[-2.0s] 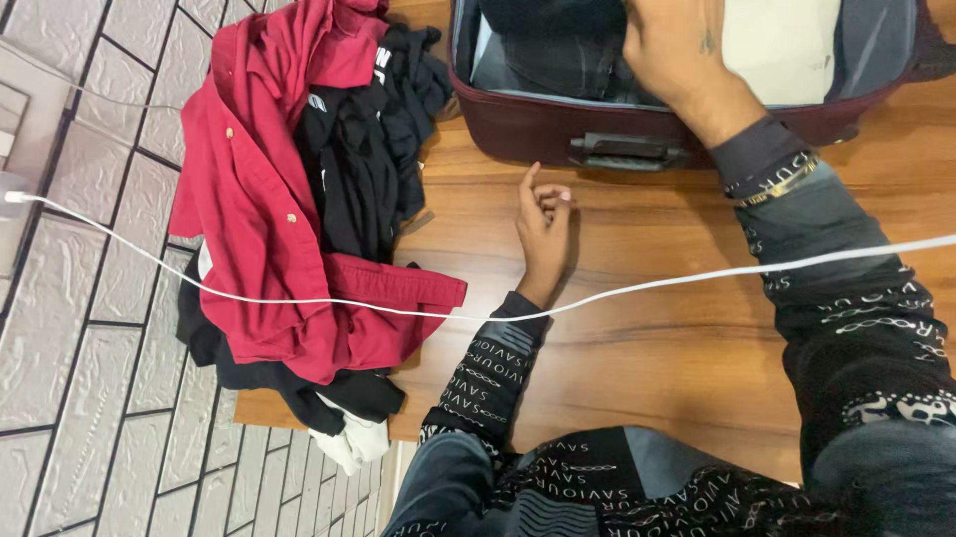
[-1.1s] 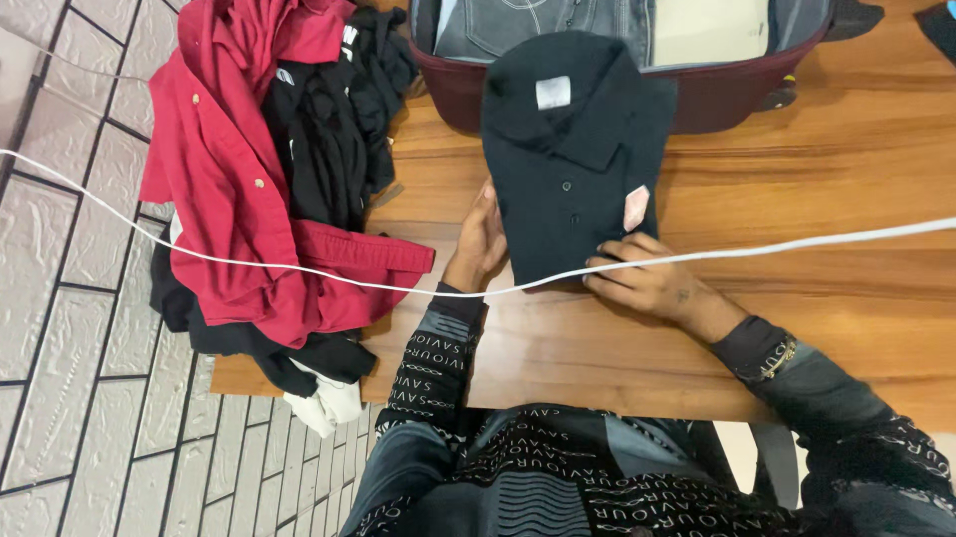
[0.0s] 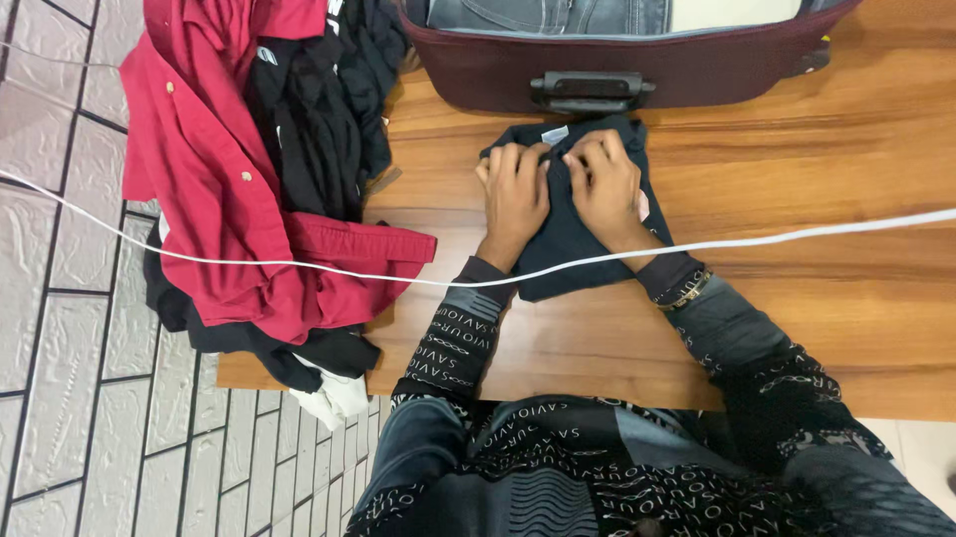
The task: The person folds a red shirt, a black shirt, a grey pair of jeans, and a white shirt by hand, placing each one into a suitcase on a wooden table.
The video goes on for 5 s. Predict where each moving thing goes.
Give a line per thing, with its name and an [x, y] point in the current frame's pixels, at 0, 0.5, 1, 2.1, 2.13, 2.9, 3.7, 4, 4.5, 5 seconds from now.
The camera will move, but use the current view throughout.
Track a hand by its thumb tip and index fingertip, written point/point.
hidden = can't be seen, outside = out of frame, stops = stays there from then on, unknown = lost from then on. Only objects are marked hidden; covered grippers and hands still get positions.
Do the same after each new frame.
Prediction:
left hand: [548, 168]/[547, 150] [533, 168]/[524, 163] [539, 174]/[524, 168] [561, 197]/[550, 192] [561, 196]/[550, 192] [549, 185]/[537, 189] [547, 183]/[537, 183] [544, 184]/[538, 180] [545, 184]/[539, 179] [538, 175]/[534, 173]
right hand: [567, 158]/[575, 156] [533, 174]/[545, 173] [544, 166]/[548, 158] [591, 143]/[588, 144] [592, 143]/[589, 144] [562, 155]/[567, 170] [558, 167]/[564, 174] [559, 166]/[563, 175] [558, 166]/[562, 175] [549, 170]/[557, 173]

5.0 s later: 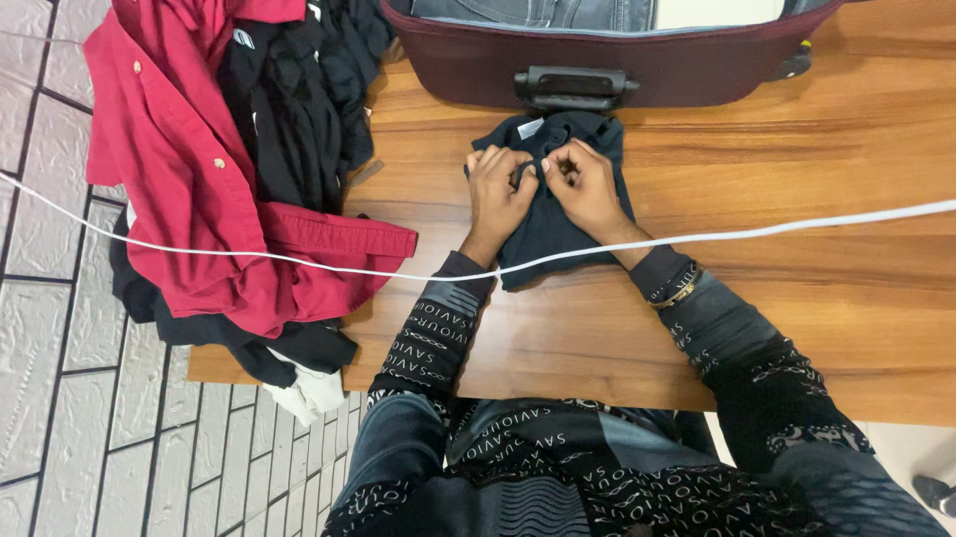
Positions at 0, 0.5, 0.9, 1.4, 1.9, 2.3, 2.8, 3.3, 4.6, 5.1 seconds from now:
left hand: [534, 169]/[529, 166] [525, 176]/[524, 166] [551, 193]/[550, 181] [553, 182]/[547, 180] [548, 185]/[547, 178] [548, 181]/[547, 174] [528, 182]/[529, 168] [496, 154]/[503, 151] [475, 153]/[457, 117] [493, 167]/[499, 143]
right hand: [544, 163]/[552, 167] [556, 152]/[560, 161] [570, 137]/[569, 144] [552, 189]/[567, 191] [570, 178]/[577, 181] [570, 178]/[578, 181] [578, 168]/[584, 178] [585, 169]/[605, 128] [589, 146]/[594, 127] [572, 178]/[567, 138]

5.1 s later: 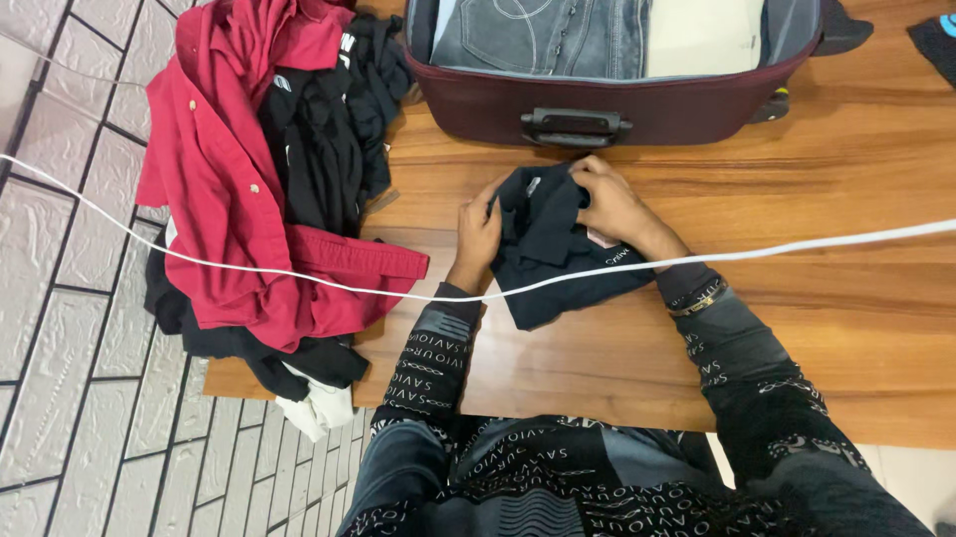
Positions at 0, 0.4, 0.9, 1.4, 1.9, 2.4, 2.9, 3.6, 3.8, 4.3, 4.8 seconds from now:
dark navy polo shirt: [559, 245] [572, 232] [535, 202] [562, 172] [514, 79] [276, 113] [265, 109] stops
grey jeans: [545, 36] [545, 36] [545, 36] [545, 36] [545, 36] [545, 36] [545, 36] outside outside outside outside
left hand: [498, 200]/[504, 179] [511, 215]/[516, 202] [415, 160]/[420, 170] [516, 166]/[525, 135] [529, 235]/[488, 123] [263, 167]/[176, 135] [478, 186]/[457, 150] [528, 148]/[506, 112] [530, 142]/[507, 105] [529, 144]/[507, 107] [544, 160]/[571, 138]
right hand: [571, 211]/[566, 175] [622, 140]/[621, 140] [626, 185]/[628, 151] [520, 243]/[517, 197] outside [300, 44]/outside [512, 67]/[521, 38] [533, 25]/outside [509, 28]/outside [517, 17]/outside [712, 9]/outside

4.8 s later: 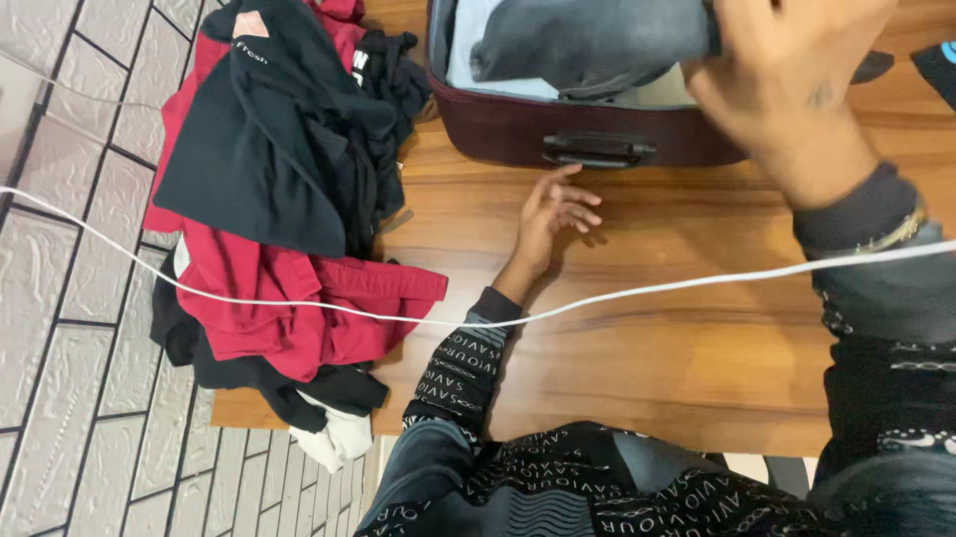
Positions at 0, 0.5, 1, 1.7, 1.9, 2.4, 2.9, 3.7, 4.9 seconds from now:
grey jeans: [595, 42] [644, 285] [628, 286] [614, 248] [628, 249] [634, 243] [712, 227] [647, 257] [691, 255]
left hand: [556, 190]/[582, 167] [571, 246]/[565, 219] [561, 271]/[530, 224] [584, 343]/[556, 300] [583, 341]/[565, 310] [586, 329]/[585, 308] [621, 277]/[596, 229] [554, 289]/[537, 242] [619, 276]/[589, 225]
right hand: [723, 51]/[731, 27] [643, 357]/[644, 352] [653, 366]/[647, 344] [684, 222]/[688, 198] [542, 309]/[570, 257] [584, 246]/[583, 218] [952, 234]/outside [609, 294]/[617, 247] outside

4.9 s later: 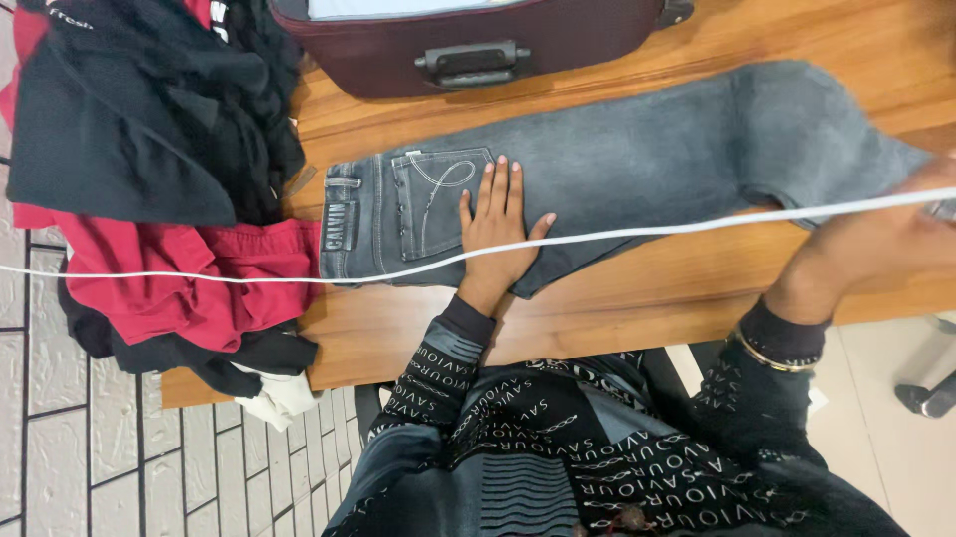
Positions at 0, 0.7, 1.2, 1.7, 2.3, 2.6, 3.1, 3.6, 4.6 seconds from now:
grey jeans: [612, 182] [597, 196] [565, 195] [574, 195] [570, 218] [553, 223] [561, 233] [575, 217] [585, 221]
left hand: [551, 215]/[512, 164] [473, 243]/[455, 208] [396, 208]/[398, 183] [383, 186]/[374, 142] [331, 317]/[328, 303] [349, 339]/[336, 323] [426, 250]/[359, 213] [425, 285]/[422, 248] [412, 198]/[407, 174]
right hand: [885, 126]/[902, 107] [589, 231]/[594, 169] [548, 163]/[547, 122] [536, 141]/[541, 129] [602, 307]/[584, 286] [517, 303]/[510, 286] [499, 218]/[484, 180] [524, 162]/[522, 123] [434, 211]/[435, 201]

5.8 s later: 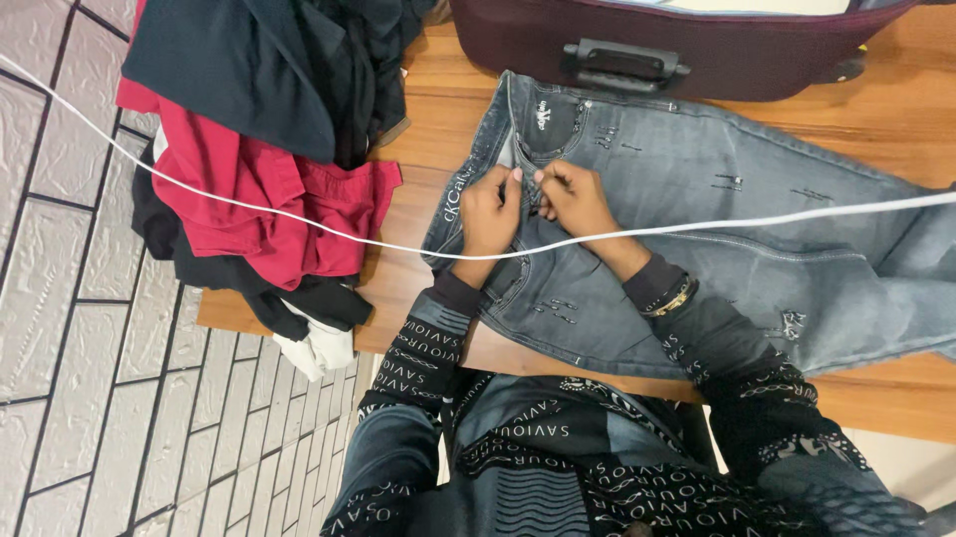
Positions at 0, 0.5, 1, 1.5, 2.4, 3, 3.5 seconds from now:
left hand: [518, 170]/[513, 184] [524, 178]/[517, 182] [511, 179]/[514, 190] [505, 180]/[505, 195] [536, 189]/[530, 177] [525, 171]/[515, 190] [512, 166]/[513, 194]
right hand: [540, 175]/[538, 188] [537, 167]/[531, 184] [532, 172]/[525, 191] [548, 155]/[535, 171] [543, 202]/[540, 169] [557, 184]/[564, 173] [537, 215]/[543, 199]

